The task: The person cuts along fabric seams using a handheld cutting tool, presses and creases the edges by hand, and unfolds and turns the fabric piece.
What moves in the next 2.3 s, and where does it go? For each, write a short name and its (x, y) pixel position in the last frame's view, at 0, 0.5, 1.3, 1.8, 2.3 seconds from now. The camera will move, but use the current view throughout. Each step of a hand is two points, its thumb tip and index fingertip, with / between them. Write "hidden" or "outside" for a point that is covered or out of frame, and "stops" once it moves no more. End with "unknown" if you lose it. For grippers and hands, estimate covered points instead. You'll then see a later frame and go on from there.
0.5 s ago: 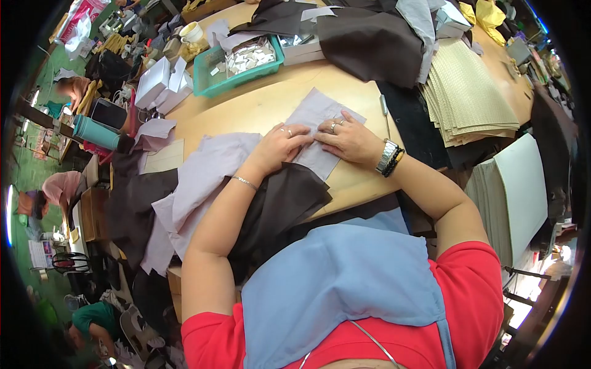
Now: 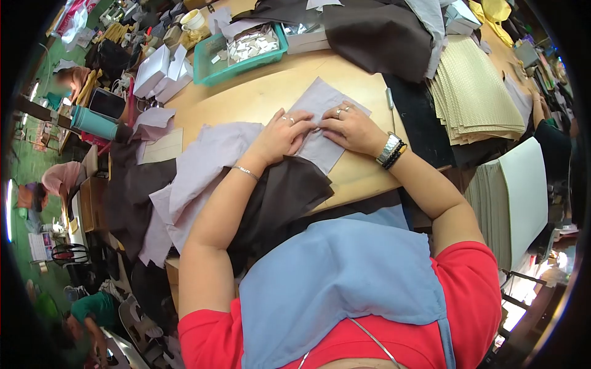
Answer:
right hand: (327, 134)/(324, 124) (323, 137)/(316, 132) (328, 136)/(326, 128) (318, 143)/(314, 140) (320, 140)/(315, 138)

